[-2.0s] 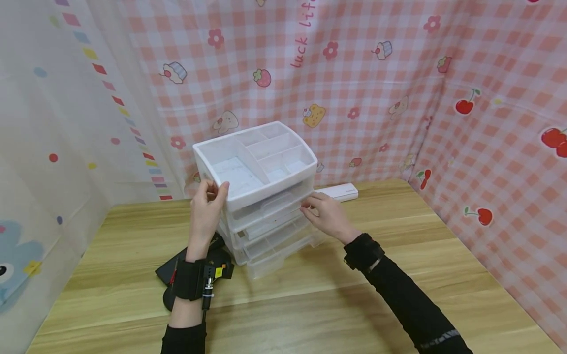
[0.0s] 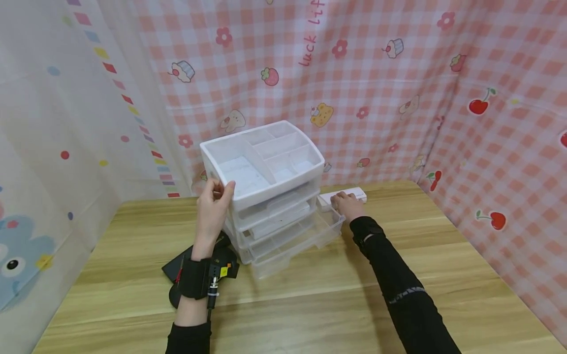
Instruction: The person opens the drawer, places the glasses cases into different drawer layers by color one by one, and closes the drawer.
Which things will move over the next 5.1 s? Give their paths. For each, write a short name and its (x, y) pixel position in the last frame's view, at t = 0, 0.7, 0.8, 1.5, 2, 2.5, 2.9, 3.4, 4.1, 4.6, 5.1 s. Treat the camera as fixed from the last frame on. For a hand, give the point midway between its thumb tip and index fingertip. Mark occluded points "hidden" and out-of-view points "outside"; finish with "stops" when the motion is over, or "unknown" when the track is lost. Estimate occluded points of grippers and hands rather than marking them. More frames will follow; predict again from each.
white rectangular glasses case: (342, 199) (342, 207) (342, 207) (347, 210) (357, 202) (362, 188) (353, 187) (322, 204) (297, 222) (290, 232) (288, 233)
right hand: (331, 202) (331, 208) (332, 207) (334, 209) (342, 201) (345, 188) (336, 191) (310, 209) (289, 226) (282, 234) (283, 232)

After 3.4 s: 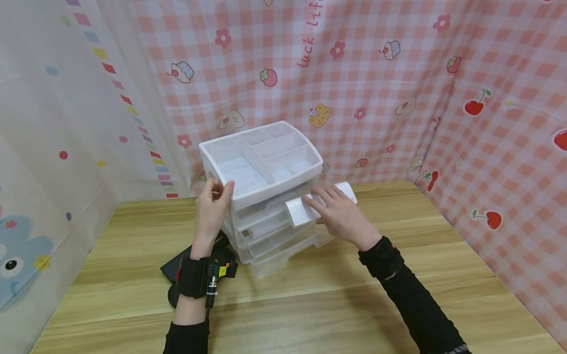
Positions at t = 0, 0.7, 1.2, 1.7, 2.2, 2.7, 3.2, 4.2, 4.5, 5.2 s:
white rectangular glasses case: (321, 204) (296, 222) (288, 232) (286, 233) (286, 232) (288, 232) (288, 232) (281, 226) (279, 223) hidden
clear plastic drawer: (292, 240) (292, 240) (292, 240) (292, 240) (292, 240) (292, 240) (292, 240) (285, 231) (281, 227) (275, 220)
right hand: (308, 209) (287, 226) (281, 233) (282, 232) (296, 233) (302, 242) (300, 243) (292, 229) (289, 224) (281, 214)

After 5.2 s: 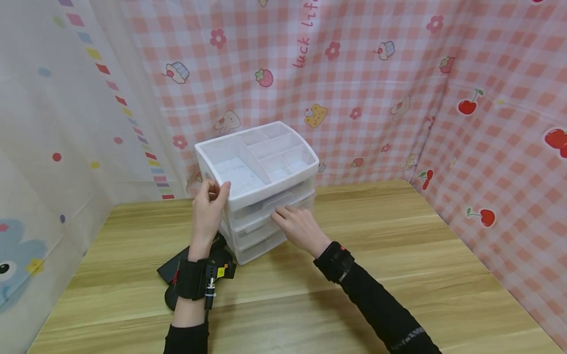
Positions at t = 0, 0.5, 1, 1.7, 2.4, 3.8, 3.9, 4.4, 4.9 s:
clear plastic drawer: (272, 240) (272, 240) (272, 240) (272, 240) (274, 240) (279, 246) (281, 248) (285, 254) (290, 259)
left hand: (226, 188) (226, 187) (226, 187) (228, 202) (278, 233) (281, 241) (282, 242) (292, 253) (303, 261)
right hand: (278, 214) (275, 217) (302, 152) stops

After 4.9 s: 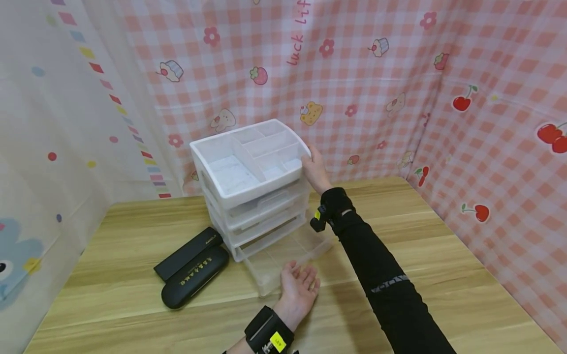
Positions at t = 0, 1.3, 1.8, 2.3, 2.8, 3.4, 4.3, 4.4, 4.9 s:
black oval glasses case with gold lettering: (195, 276) (197, 276) (197, 276) (198, 275) (193, 273) (217, 264) (271, 244) (277, 243) (281, 248)
left hand: (298, 258) (219, 248) (205, 263) (204, 267) (199, 272) (226, 258) (279, 241) (284, 239) (287, 241)

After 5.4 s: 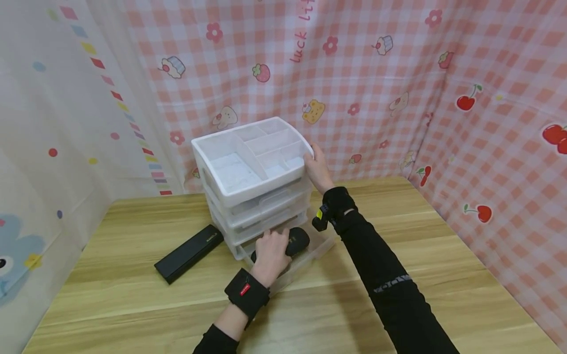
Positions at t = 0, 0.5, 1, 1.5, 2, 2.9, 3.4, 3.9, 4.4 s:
black oval glasses case with gold lettering: (281, 248) (279, 247) (273, 241) (268, 238) (267, 236) stops
left hand: (287, 243) (289, 251) (282, 250) (275, 247) (274, 245) (208, 244) (195, 253) stops

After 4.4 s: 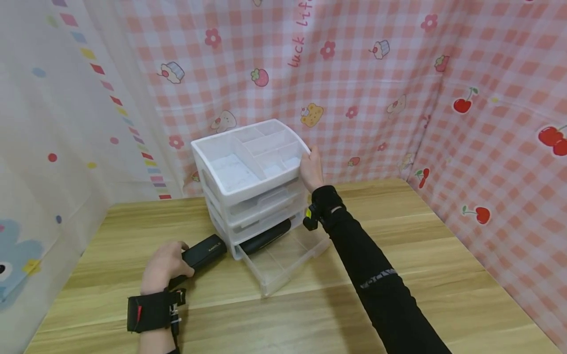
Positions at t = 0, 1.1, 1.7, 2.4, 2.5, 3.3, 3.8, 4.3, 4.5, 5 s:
black rectangular glasses case: (190, 264) (209, 265) (244, 251) (275, 244) (276, 244) (282, 251) stops
left hand: (192, 257) (211, 260) (245, 245) (277, 241) (278, 241) (282, 252) (287, 250) (301, 270) (299, 272) (295, 267)

